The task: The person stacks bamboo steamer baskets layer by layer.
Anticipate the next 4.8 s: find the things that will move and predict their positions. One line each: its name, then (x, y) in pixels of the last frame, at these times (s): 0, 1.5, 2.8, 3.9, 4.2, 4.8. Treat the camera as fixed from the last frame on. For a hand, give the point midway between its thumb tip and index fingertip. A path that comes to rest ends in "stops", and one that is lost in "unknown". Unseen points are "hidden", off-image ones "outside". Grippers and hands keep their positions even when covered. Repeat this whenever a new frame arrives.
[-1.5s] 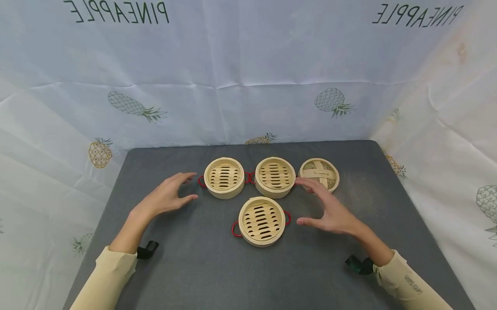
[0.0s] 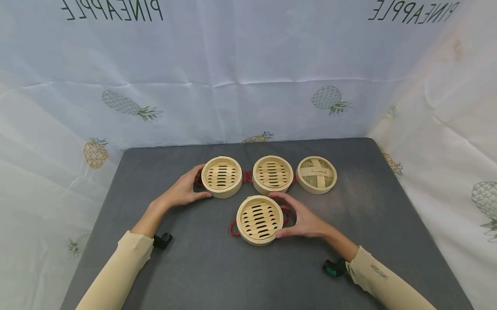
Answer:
bamboo steamer basket with red handles: (259, 220) (259, 221) (254, 204) (247, 184) (245, 182) (239, 178)
right hand: (273, 215) (263, 221) (259, 205) (252, 186) (250, 182) (244, 179)

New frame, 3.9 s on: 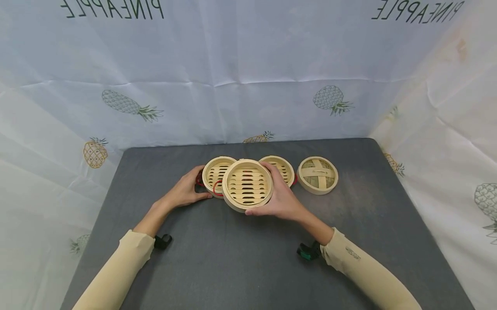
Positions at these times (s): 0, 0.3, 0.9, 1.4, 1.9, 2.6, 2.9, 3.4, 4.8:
bamboo steamer basket with red handles: (248, 185) (246, 182) (240, 179) (236, 176) (235, 173) (231, 171) (228, 170) (227, 169) (221, 168)
right hand: (253, 186) (251, 183) (246, 179) (241, 176) (239, 172) (235, 169) (234, 168) (231, 167) (225, 166)

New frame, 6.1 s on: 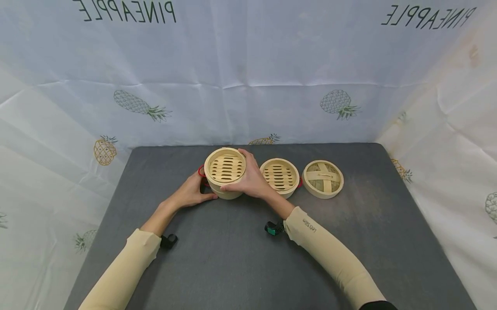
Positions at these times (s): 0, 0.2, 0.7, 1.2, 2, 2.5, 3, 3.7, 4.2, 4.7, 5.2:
right hand: (229, 167) (228, 167) (228, 168) (229, 168) (229, 168) (229, 168) (229, 168) (235, 167) (242, 167) (249, 167) (259, 167)

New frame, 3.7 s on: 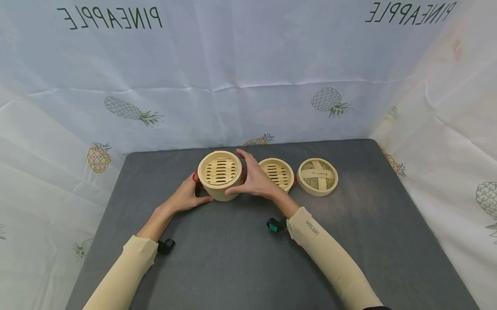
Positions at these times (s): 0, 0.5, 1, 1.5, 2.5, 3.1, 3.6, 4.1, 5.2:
right hand: (229, 168) (235, 168) (242, 168) (252, 167) (268, 172) (274, 177) stops

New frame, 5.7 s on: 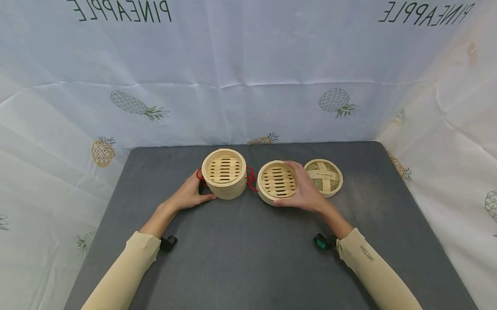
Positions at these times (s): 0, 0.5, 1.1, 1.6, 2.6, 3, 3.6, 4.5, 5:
bamboo steamer basket with red handles: (278, 183) (279, 181) (277, 179) (275, 175) (271, 173) (270, 171) (264, 169) (253, 165) (252, 164)
right hand: (279, 182) (282, 181) (280, 179) (277, 175) (274, 173) (272, 171) (266, 169) (256, 166) (254, 165)

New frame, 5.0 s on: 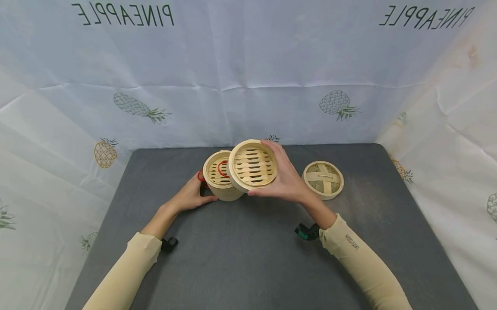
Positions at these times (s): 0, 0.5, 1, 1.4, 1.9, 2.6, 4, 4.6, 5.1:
bamboo steamer basket with red handles: (252, 166) (249, 166) (244, 163) (240, 162) (234, 160) (228, 159) (224, 161) stops
right hand: (255, 166) (251, 166) (246, 163) (242, 162) (236, 160) (230, 159) (226, 160) stops

